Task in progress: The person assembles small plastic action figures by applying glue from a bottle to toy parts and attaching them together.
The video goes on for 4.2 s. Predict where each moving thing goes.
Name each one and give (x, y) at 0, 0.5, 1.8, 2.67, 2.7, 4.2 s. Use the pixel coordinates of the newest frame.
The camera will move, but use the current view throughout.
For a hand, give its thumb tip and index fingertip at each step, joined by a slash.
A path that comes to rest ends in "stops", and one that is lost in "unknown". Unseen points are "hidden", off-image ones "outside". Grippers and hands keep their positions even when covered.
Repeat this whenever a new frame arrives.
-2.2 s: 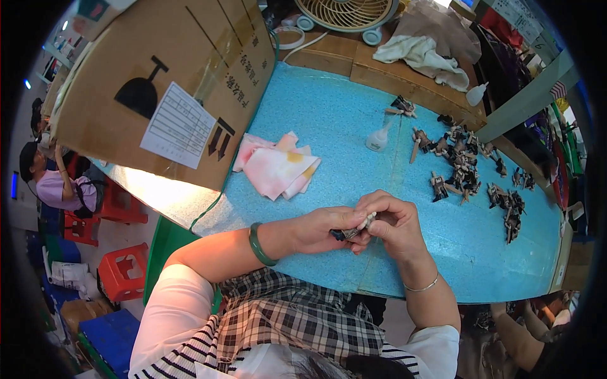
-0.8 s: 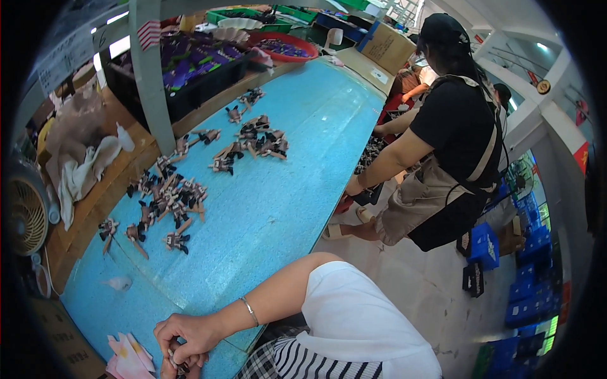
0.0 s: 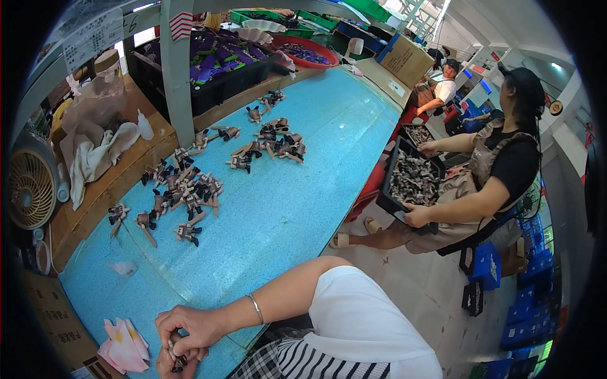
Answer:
small black and tan action figure: (177, 354) (177, 355) (176, 355) (175, 355) (176, 355) (177, 338)
left hand: (164, 353)/(181, 337) (164, 353)/(181, 332) (159, 351)/(177, 345) (160, 352)/(176, 344) (160, 352)/(176, 344) (156, 325)/(185, 328)
right hand: (180, 353)/(175, 348) (180, 355)/(175, 350) (179, 355)/(174, 351) (179, 355)/(174, 351) (179, 355)/(174, 351) (180, 333)/(170, 327)

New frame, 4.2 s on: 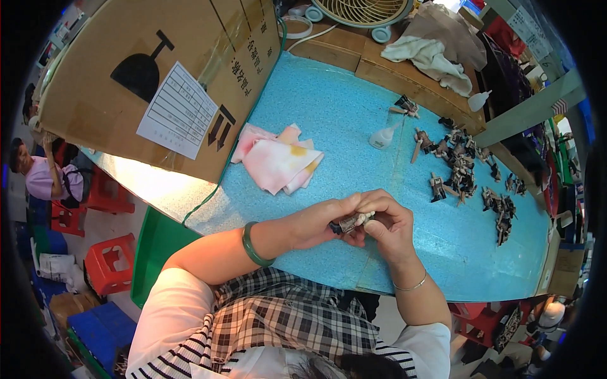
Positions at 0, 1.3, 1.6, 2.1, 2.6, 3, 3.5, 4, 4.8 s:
left hand: (356, 195)/(365, 226) (357, 207)/(354, 219) (358, 207)/(351, 218) stops

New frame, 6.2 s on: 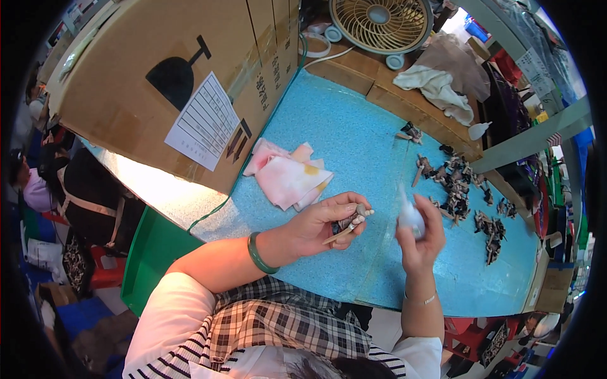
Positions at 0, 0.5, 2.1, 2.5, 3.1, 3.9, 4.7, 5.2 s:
small clear glue bottle with long nozzle: (411, 219) (417, 267) (408, 266) stops
right hand: (398, 222)/(409, 202) (396, 269)/(416, 252) (395, 268)/(405, 256) (394, 268)/(404, 256) stops

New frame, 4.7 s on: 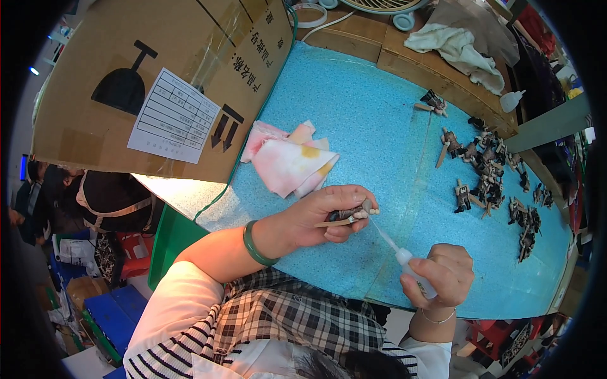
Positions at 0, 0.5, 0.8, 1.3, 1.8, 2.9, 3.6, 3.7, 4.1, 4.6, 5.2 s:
small black and tan action figure: (351, 214) (351, 214) (352, 211) (354, 208) (356, 215) (357, 223) stops
small clear glue bottle with long nozzle: (416, 274) (416, 273) (444, 267) (417, 169) (409, 161) stops
left hand: (358, 192)/(373, 206) (359, 192)/(372, 207) (357, 189)/(373, 204) (360, 187)/(371, 200) (365, 196)/(368, 211) (371, 211)/(369, 225) (374, 214)/(367, 225) stops
right hand: (401, 274)/(416, 261) (400, 273)/(415, 262) (422, 267)/(438, 249) (413, 176)/(419, 154) (407, 200)/(416, 179) (367, 228)/(378, 223) (366, 229)/(377, 224) (366, 229)/(377, 224) stops

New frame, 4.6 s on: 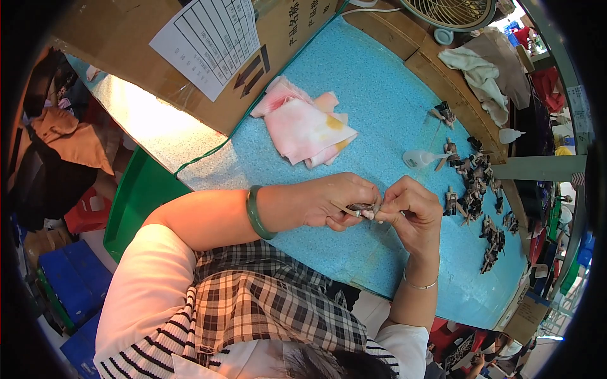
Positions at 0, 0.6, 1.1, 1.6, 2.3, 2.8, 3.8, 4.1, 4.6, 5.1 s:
small black and tan action figure: (362, 209) (362, 210) (363, 210) (365, 208) (378, 187) (381, 198) (376, 206) (377, 202) (378, 191) (376, 177)
small clear glue bottle with long nozzle: (417, 159) (417, 159) (417, 159) (417, 159) (417, 159) (417, 159) (417, 159) (417, 159) (425, 159) (435, 242)
left hand: (377, 200)/(371, 211) (377, 201)/(372, 212) (377, 201)/(374, 212) (376, 200)/(376, 210) (384, 198)/(391, 181) (377, 209)/(386, 187) (381, 192)/(392, 196) (378, 188)/(393, 192) (377, 178)/(392, 177) (376, 169)/(385, 159)
right hand: (370, 220)/(383, 212) (372, 218)/(383, 214) (371, 220)/(384, 212) (376, 216)/(386, 210) (409, 191)/(410, 181) (381, 208)/(388, 183) (381, 210)/(387, 182) (401, 199)/(407, 181) (411, 163)/(427, 143) (412, 235)/(436, 227)

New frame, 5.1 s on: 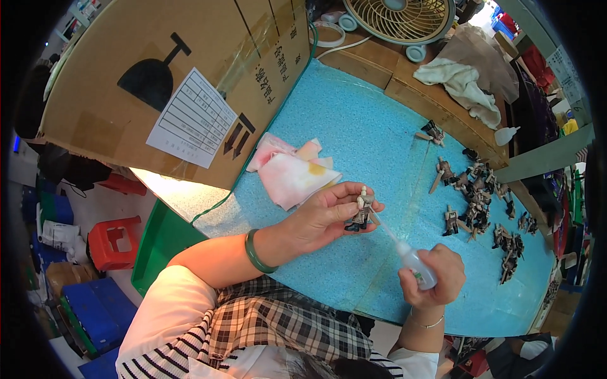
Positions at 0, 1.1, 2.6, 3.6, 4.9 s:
small clear glue bottle with long nozzle: (417, 267) (406, 268) stops
left hand: (358, 204)/(370, 192) (359, 213)/(372, 201) (362, 210)/(374, 204) stops
right hand: (399, 262)/(420, 252) (398, 267)/(408, 255) stops

